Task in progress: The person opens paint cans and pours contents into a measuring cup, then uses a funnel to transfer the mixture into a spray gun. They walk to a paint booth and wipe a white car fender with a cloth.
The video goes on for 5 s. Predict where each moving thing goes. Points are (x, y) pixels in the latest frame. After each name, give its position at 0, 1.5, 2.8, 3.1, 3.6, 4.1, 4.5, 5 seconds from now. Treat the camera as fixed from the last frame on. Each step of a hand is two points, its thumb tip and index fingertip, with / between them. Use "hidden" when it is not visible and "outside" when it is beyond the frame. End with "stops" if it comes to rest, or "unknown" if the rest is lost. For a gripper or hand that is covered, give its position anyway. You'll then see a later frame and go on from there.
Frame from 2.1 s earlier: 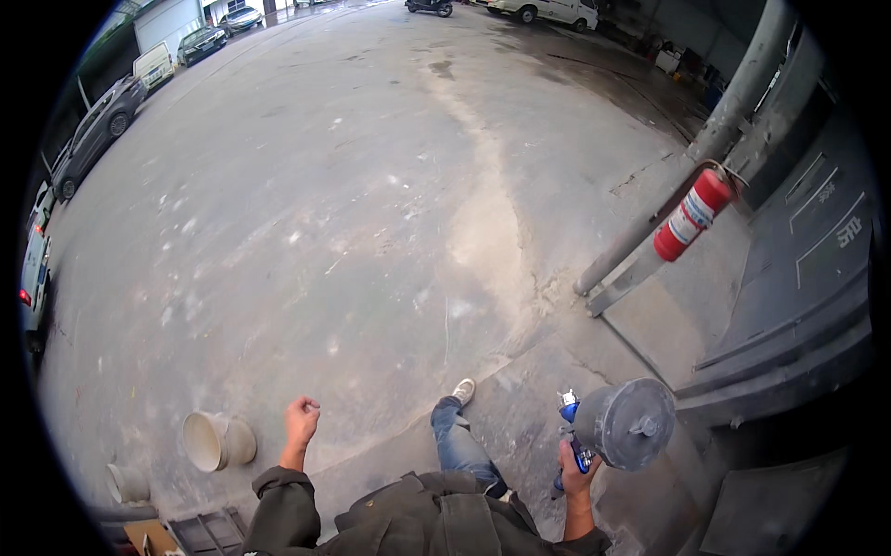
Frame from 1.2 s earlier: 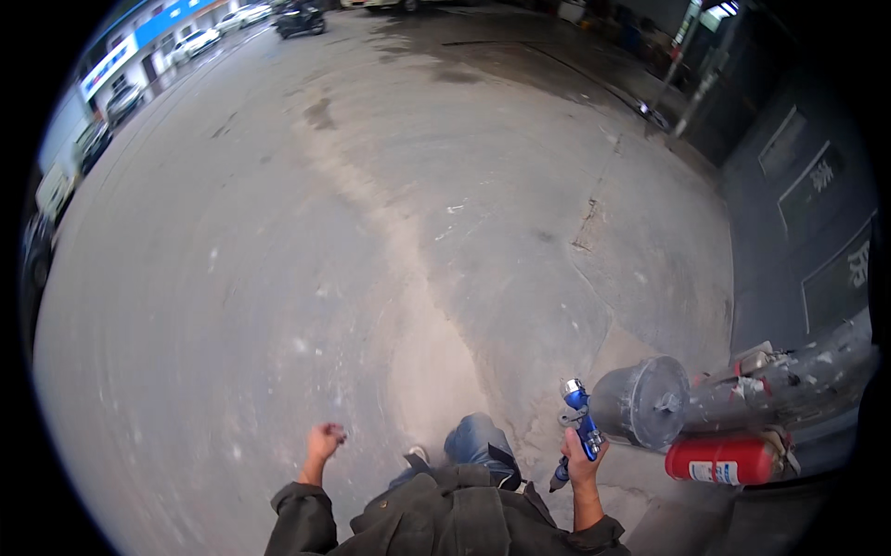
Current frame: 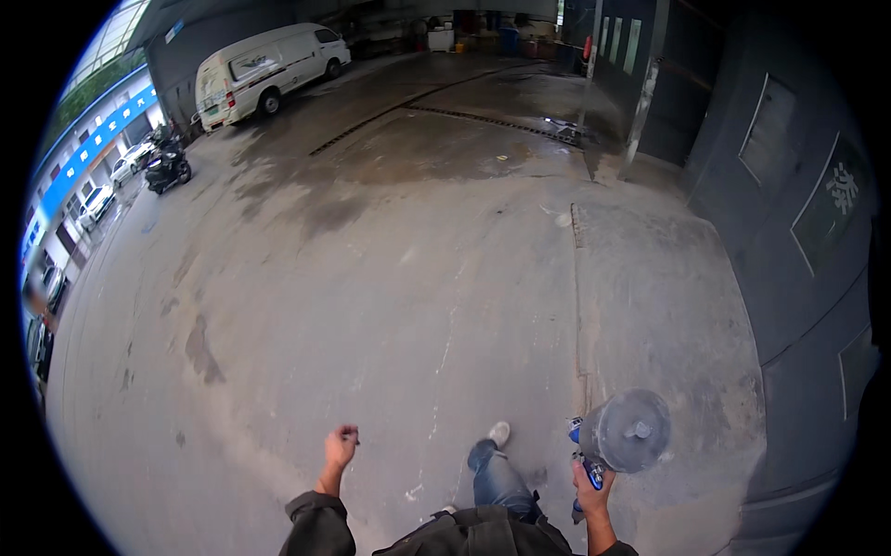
blue spray gun with grey cup: (604, 438) (573, 133) (554, 74) (558, 73) (568, 73) (572, 66) (576, 54) (579, 51)
left hand: (354, 434)/(353, 434) (453, 180)/(452, 185) (486, 118)/(487, 118) (492, 107)/(491, 108) (519, 75)/(518, 76) (522, 86)/(521, 87) (540, 56)/(540, 57) (541, 68)/(541, 69)
right hand: (574, 465)/(579, 465) (564, 138)/(568, 139) (549, 77)/(551, 77) (552, 75)/(555, 76) (562, 75)/(564, 76) (567, 68)/(567, 68) (571, 55)/(571, 55) (574, 53)/(575, 53)

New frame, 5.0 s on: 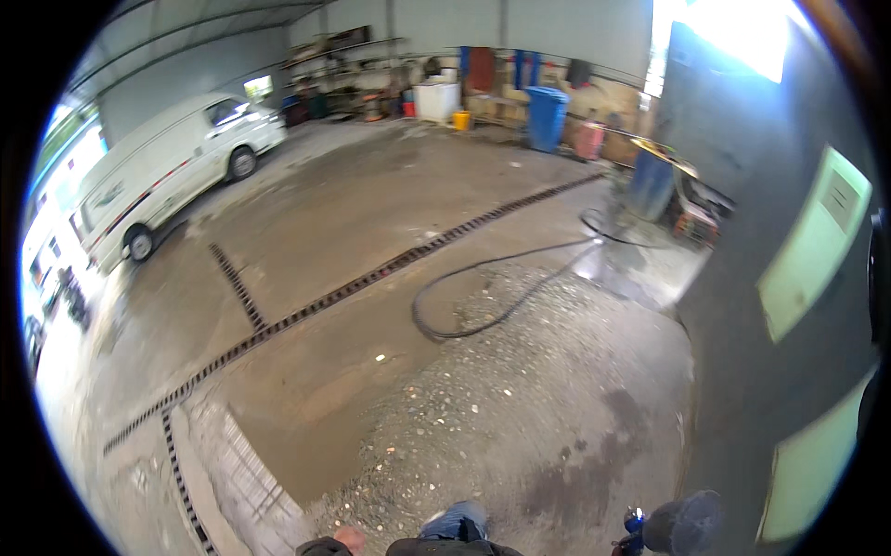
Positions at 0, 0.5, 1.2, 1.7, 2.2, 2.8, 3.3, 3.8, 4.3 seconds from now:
blue spray gun with grey cup: (657, 530) (718, 361) (709, 254) (704, 222) (707, 216) (725, 215) (744, 226) (756, 240) (764, 256)
grey paint booth door: hidden hidden hidden hidden (785, 211) (785, 211) (785, 211) (804, 206) (814, 224)
left hand: (366, 537)/(362, 542) (494, 399)/(492, 400) (564, 295)/(564, 296) (583, 242)/(583, 241) (612, 234)/(611, 234) (659, 217)/(658, 218) (727, 216)/(728, 217) (787, 220)/(788, 220) (789, 226)/(792, 223)
right hand: (612, 548)/(611, 548) (691, 377)/(692, 381) (698, 259)/(700, 262) (692, 224)/(694, 224) (699, 217)/(701, 216) (720, 215)/(721, 214) (740, 224)/(742, 226) (751, 235)/(753, 238) (760, 250)/(759, 252)

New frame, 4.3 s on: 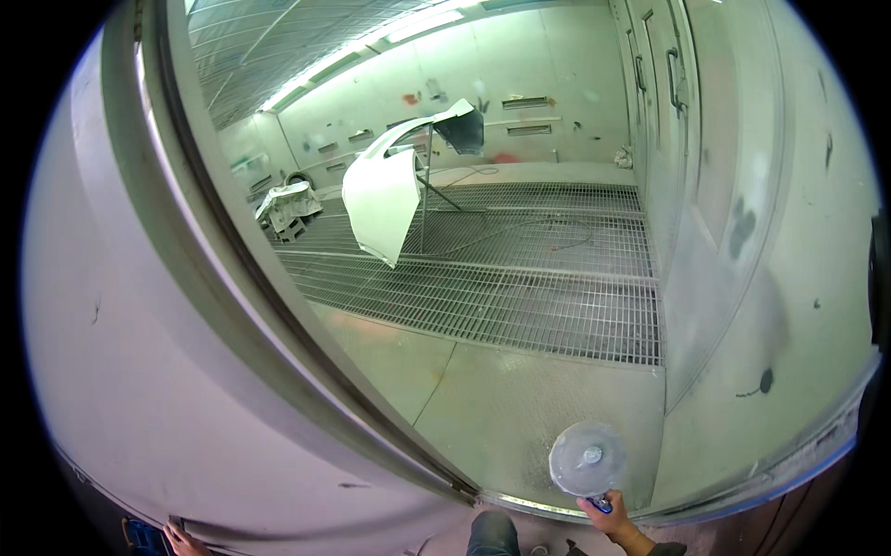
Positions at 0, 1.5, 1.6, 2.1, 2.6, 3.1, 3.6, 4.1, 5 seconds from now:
blue spray gun with grey cup: (588, 466) (443, 231) (444, 245) (436, 272) (467, 315) (592, 416) (581, 430) (657, 505) (520, 179)
grey paint booth door: (153, 361) (58, 391) hidden hidden outside outside outside (491, 142) (491, 142)
left hand: (172, 529)/(159, 518) outside unknown
right hand: (580, 503)/(582, 498) (473, 238)/(461, 233) (481, 248)/(464, 242) (492, 268)/(461, 268) (522, 338)/(503, 360) (681, 397)/(649, 426) unknown

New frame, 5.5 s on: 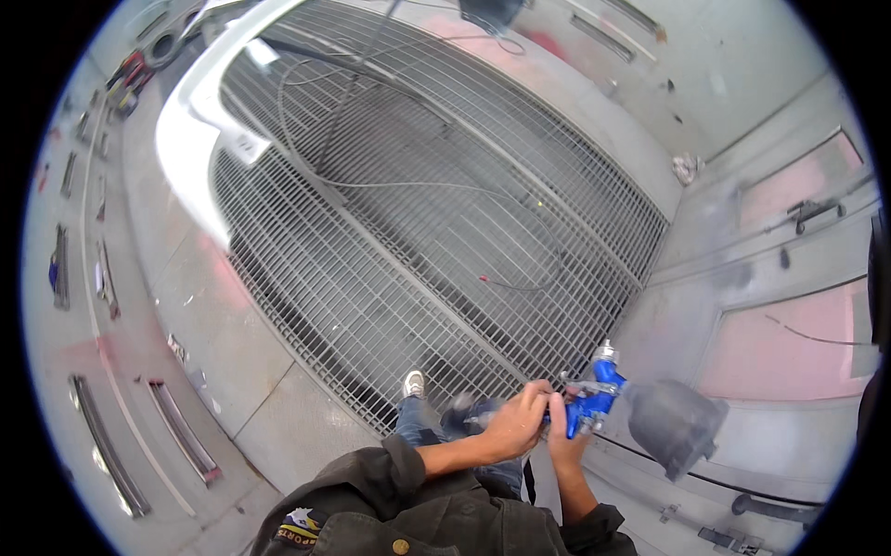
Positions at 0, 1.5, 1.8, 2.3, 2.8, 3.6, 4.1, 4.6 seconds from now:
blue spray gun with grey cup: (610, 403) (593, 333) (577, 298) (463, 265) (278, 267) (117, 233) (59, 155) hidden
air hose with red coupler: (466, 189) (509, 183) (427, 170) (270, 317) (183, 407) (96, 353) (123, 239) (108, 160)
left hand: (541, 420)/(547, 399) (439, 349)/(430, 350) (370, 471)/(363, 480) outside unknown
right hand: (554, 400)/(569, 394) (574, 347)/(577, 347) (561, 335)/(560, 330) (457, 321)/(475, 310) (281, 305)/(275, 291) (120, 257)/(122, 257) (62, 162)/(62, 170) unknown

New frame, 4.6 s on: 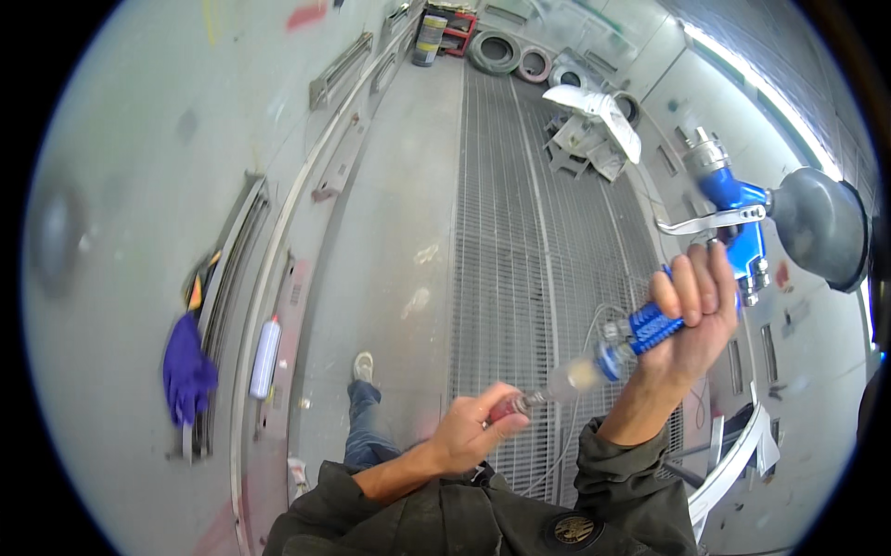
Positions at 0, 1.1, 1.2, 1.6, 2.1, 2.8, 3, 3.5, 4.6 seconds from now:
blue spray gun with grey cup: (738, 236) (647, 112) (656, 129) (649, 157) (660, 168) (667, 173) (668, 168) (666, 163) (673, 152)
air hose with red coupler: (560, 452) (608, 159) (614, 163) (641, 199) (638, 185) (653, 165) (651, 160) (646, 156) (650, 147)
left hand: (525, 424)/(519, 408) (564, 179)/(556, 178) (569, 183)/(561, 179) (565, 163)/(559, 160) (584, 164)/(575, 165) (652, 152)/(650, 152) (657, 154)/(657, 152) (657, 147)/(650, 148) (637, 153)/(637, 159)
right hand: (723, 251)/(719, 286) (632, 112)/(642, 115) (643, 126)/(650, 132) (637, 149)/(639, 156) (649, 162)/(650, 168) (656, 166)/(660, 174) (652, 161)/(660, 168) (655, 159)/(654, 161) (661, 149)/(660, 151)

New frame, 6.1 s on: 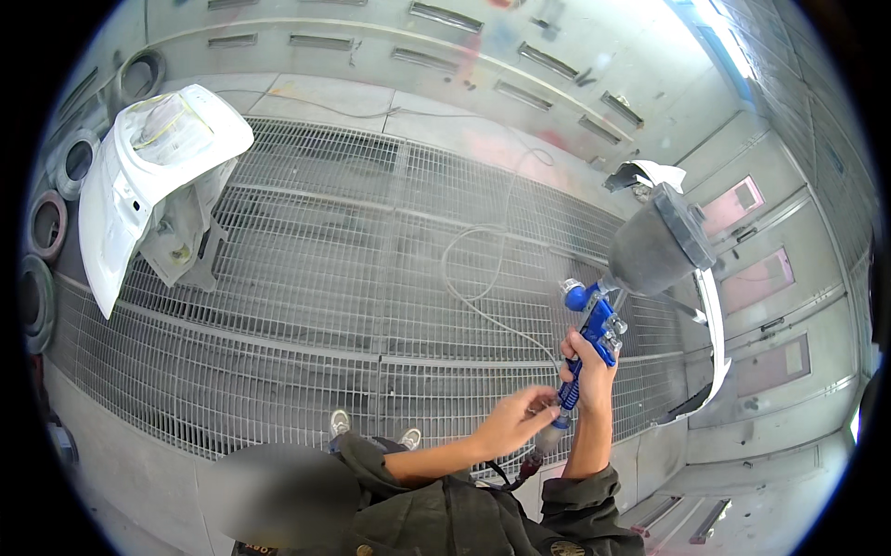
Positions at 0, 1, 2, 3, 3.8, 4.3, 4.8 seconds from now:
blue spray gun with grey cup: (599, 309) (569, 296) (533, 365) (144, 464) hidden hidden hidden
air hose with red coupler: (494, 322) (508, 321) (597, 425) (278, 544) hidden hidden hidden
pale yellow wiping cloth: hidden hidden (487, 515) (159, 516) hidden hidden hidden
left hand: (552, 411)/(554, 393) (534, 423)/(531, 395) (482, 518)/(481, 509) (140, 522)/(141, 498) unknown
right hand: (574, 334)/(573, 333) (553, 319)/(554, 292) (516, 387)/(531, 360) (166, 512)/(160, 489) unknown

